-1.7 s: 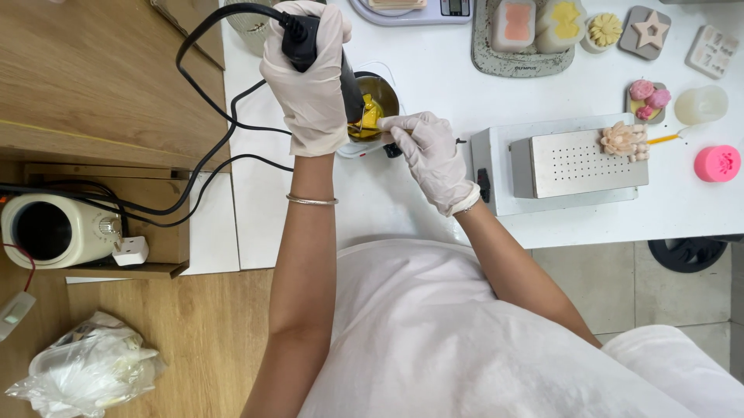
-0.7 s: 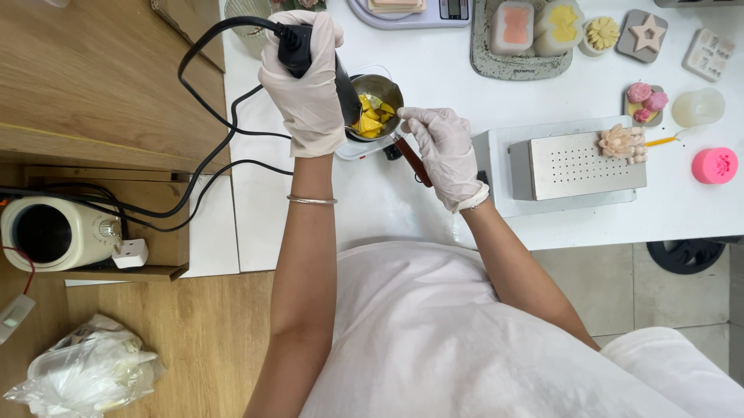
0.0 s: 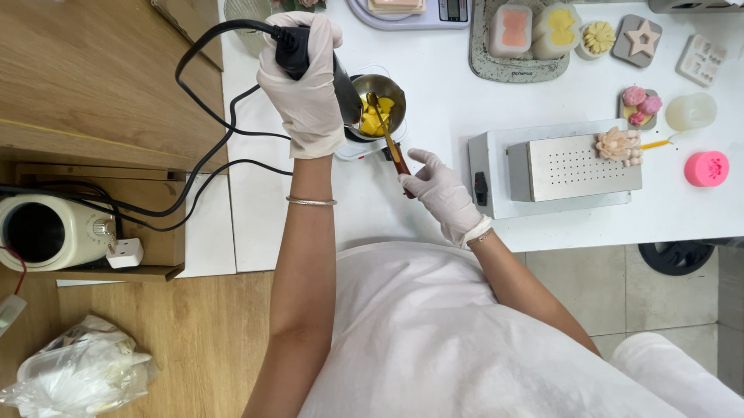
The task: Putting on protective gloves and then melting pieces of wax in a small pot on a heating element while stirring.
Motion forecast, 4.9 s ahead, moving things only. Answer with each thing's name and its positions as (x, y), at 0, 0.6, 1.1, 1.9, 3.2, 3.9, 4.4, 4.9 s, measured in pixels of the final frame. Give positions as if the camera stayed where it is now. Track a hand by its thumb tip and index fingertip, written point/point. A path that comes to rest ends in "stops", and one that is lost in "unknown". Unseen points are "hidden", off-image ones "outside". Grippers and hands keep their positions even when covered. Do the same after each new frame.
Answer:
black corded heat gun: (324, 75) (315, 75) (317, 80) (316, 82) (314, 85) (310, 80) stops
thin metal stirring spoon: (384, 125) (384, 125) (376, 109) (372, 106) (368, 101) (380, 95) (374, 102) (372, 98)
left hand: (322, 23)/(320, 33) (312, 25)/(313, 34) (309, 30)/(309, 38) (304, 33)/(307, 41) (299, 35)/(303, 42) (295, 32)/(299, 41) stops
right hand: (403, 177)/(414, 151) (387, 171)/(398, 140) (386, 124)/(385, 112) (401, 113)/(389, 109) (393, 106)/(382, 104) (408, 98)/(395, 95) (396, 103)/(387, 102) (398, 103)/(387, 101)

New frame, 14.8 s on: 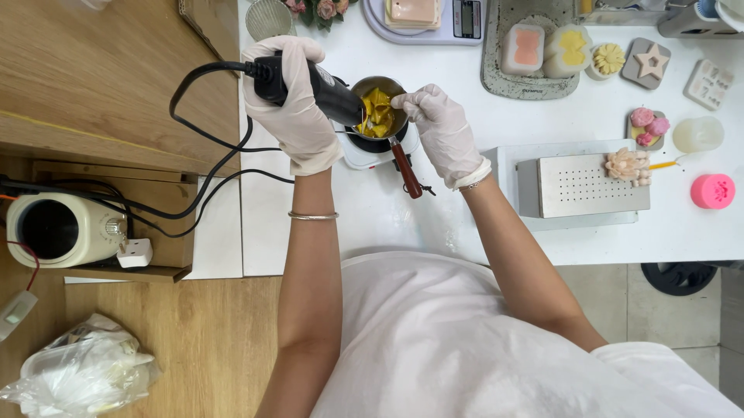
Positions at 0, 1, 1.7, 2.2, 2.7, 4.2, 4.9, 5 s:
thin metal stirring spoon: (386, 106) (388, 106) (381, 112) (383, 114) (384, 112) (384, 114) (402, 111) (406, 109)
right hand: (406, 109)/(401, 112) (409, 109)/(402, 109) (399, 110)/(395, 112) (402, 110)/(397, 115) (401, 111)/(395, 109) (408, 119)/(399, 118) (428, 115)/(420, 114) (431, 112)/(420, 108)

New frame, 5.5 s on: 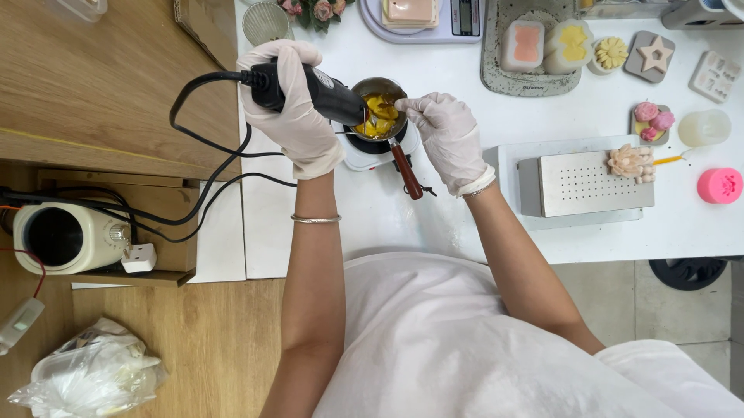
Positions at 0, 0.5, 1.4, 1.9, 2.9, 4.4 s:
black corded heat gun: (312, 95) (313, 96) (313, 93) (313, 92) (314, 95) (295, 115)
thin metal stirring spoon: (388, 106) (383, 112) (384, 112) (381, 115) (400, 101) (406, 114)
left hand: (287, 52)/(294, 55) (291, 51)/(297, 56) (290, 48)/(297, 53) (291, 51)/(296, 54) (292, 54)/(297, 58) (274, 74)/(264, 78)
right hand: (409, 114)/(399, 107) (403, 116)/(395, 109) (400, 114)/(393, 113) (398, 116)/(388, 113) (431, 105)/(419, 101) (441, 114)/(428, 108)

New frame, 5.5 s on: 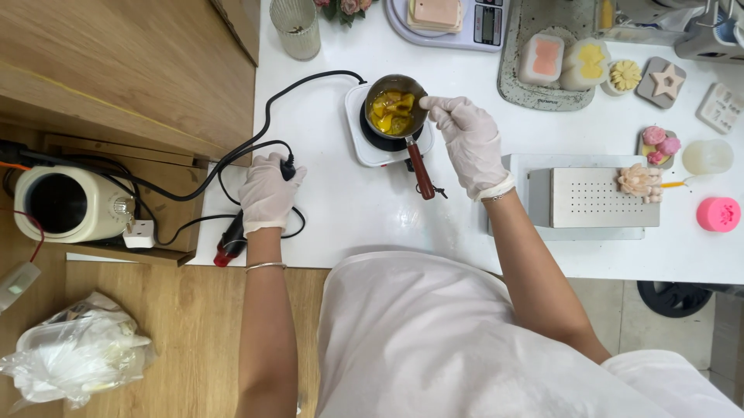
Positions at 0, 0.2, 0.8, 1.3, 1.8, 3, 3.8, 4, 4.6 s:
thin metal stirring spoon: (412, 106) (409, 109) (417, 102) (404, 121) (406, 127) (408, 117) (402, 116) (411, 111) (411, 103)
left hand: (304, 171)/(282, 165) (296, 178)/(276, 165) (423, 188)/(395, 173) (432, 161)/(433, 176) (409, 160)/(418, 175) stops

